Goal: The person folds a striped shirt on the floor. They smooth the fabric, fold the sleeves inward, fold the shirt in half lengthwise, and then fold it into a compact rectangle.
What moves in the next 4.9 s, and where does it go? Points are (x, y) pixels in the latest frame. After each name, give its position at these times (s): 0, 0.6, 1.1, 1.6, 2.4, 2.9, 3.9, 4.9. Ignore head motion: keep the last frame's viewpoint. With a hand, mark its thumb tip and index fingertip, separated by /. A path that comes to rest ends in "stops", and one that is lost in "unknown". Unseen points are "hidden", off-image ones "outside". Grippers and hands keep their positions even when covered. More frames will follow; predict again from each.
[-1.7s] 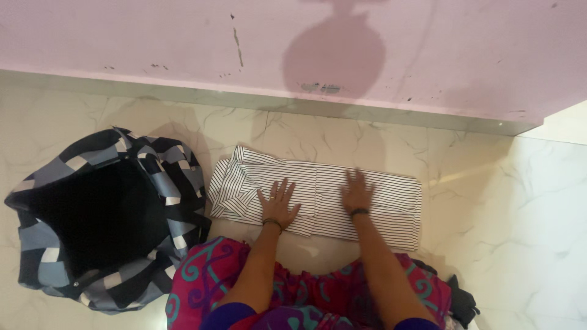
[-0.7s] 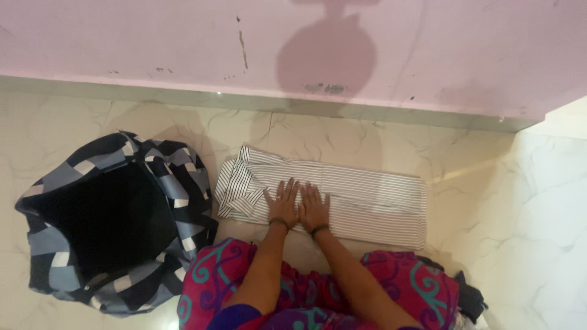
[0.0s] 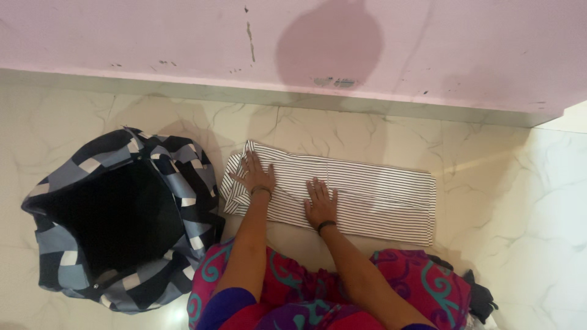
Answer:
left hand: (272, 165)/(252, 151) (291, 165)/(275, 148) (286, 172)/(277, 151) (261, 192)/(256, 167) (283, 181)/(277, 156) (290, 191)/(284, 162) (286, 202)/(287, 176) (292, 200)/(287, 168)
right hand: (306, 201)/(309, 183) (307, 201)/(310, 182) (306, 201)/(309, 182) (305, 201)/(308, 182) (306, 201)/(309, 182) (305, 200)/(308, 182) (279, 183)/(286, 163) (387, 192)/(399, 173)

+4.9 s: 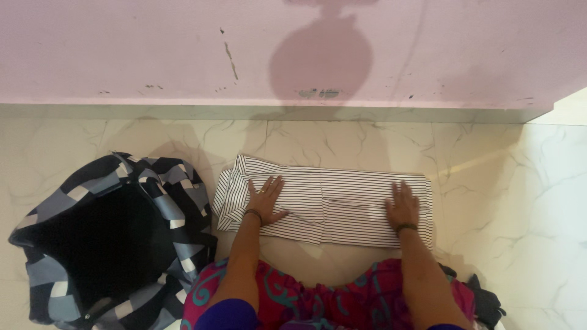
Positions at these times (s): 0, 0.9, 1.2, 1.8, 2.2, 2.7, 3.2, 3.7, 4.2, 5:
white shirt with black stripes: (324, 204) (324, 204) (324, 204) (324, 204) (324, 204) (324, 204) (324, 204) (324, 205) (309, 200) (320, 198)
left hand: (288, 213)/(281, 181) (288, 212)/(282, 183) (290, 211)/(283, 179) (289, 212)/(284, 180) (289, 210)/(282, 178) (298, 224)/(282, 205) (292, 244)/(285, 231) (296, 245)/(291, 232) (306, 250)/(302, 236) (311, 255)/(305, 234)
right hand: (384, 197)/(394, 178) (283, 185)/(289, 167) (312, 183)/(318, 165) (415, 184)/(431, 171) (435, 204)/(442, 207) (405, 222)/(423, 219) (411, 220)/(427, 216) (415, 217)/(414, 199) (362, 213)/(359, 192) (423, 203)/(441, 182)

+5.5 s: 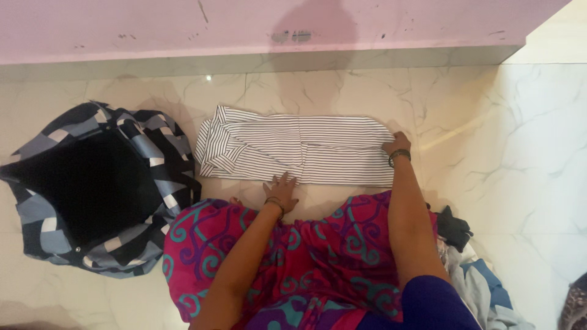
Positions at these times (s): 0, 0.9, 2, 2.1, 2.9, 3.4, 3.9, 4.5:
white shirt with black stripes: (299, 148) (280, 148) (281, 149) (284, 149) (279, 144) stops
left hand: (297, 202)/(294, 178) (299, 202)/(297, 179) (299, 196)/(297, 177) (301, 180)/(295, 165) (307, 110)/(300, 107) (293, 146)/(293, 162) (316, 158)/(315, 164) (318, 153)/(332, 157)
right hand: (382, 141)/(394, 132) (354, 170)/(349, 166) (349, 157)/(346, 144) (344, 177)/(336, 157) (335, 170)/(333, 157) (345, 165)/(346, 153) (321, 169)/(322, 159) (345, 148)/(351, 145)

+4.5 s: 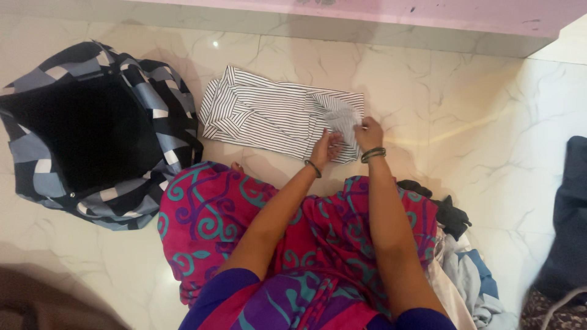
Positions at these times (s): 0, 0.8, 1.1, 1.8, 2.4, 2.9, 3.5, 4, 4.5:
left hand: (325, 127)/(338, 133) (308, 132)/(301, 127) (297, 129)/(288, 119) (303, 134)/(304, 124) (303, 136)/(303, 134) (301, 124)/(298, 113) (325, 152)/(324, 130) (326, 157)/(321, 130) (326, 158)/(319, 132)
right hand: (353, 125)/(359, 123) (368, 135)/(366, 126) (356, 130)/(354, 121) (321, 132)/(329, 109) (322, 140)/(308, 121) (357, 115)/(369, 101) (348, 130)/(363, 114) (333, 124)/(353, 110) (319, 122)/(323, 105)

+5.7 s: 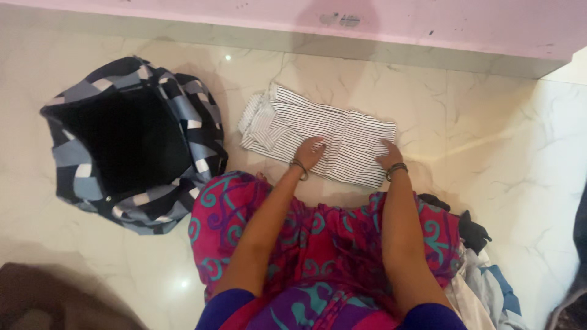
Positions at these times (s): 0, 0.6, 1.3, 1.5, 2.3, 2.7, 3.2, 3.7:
white shirt with black stripes: (319, 137) (317, 132) (310, 127) (310, 125) (325, 135) (330, 138) stops
left hand: (326, 146)/(323, 139) (287, 140)/(290, 138) (296, 138)/(297, 136) (294, 137)/(294, 136) (280, 129)/(278, 131) (292, 146)/(286, 143) (302, 154)/(291, 143) (304, 159)/(293, 154)
right hand: (372, 158)/(379, 134) (351, 135)/(368, 104) (293, 131)/(311, 104) (311, 110)/(329, 93) (323, 153)/(341, 139) (357, 155)/(368, 147) (352, 158)/(368, 151) (351, 166)/(356, 163)

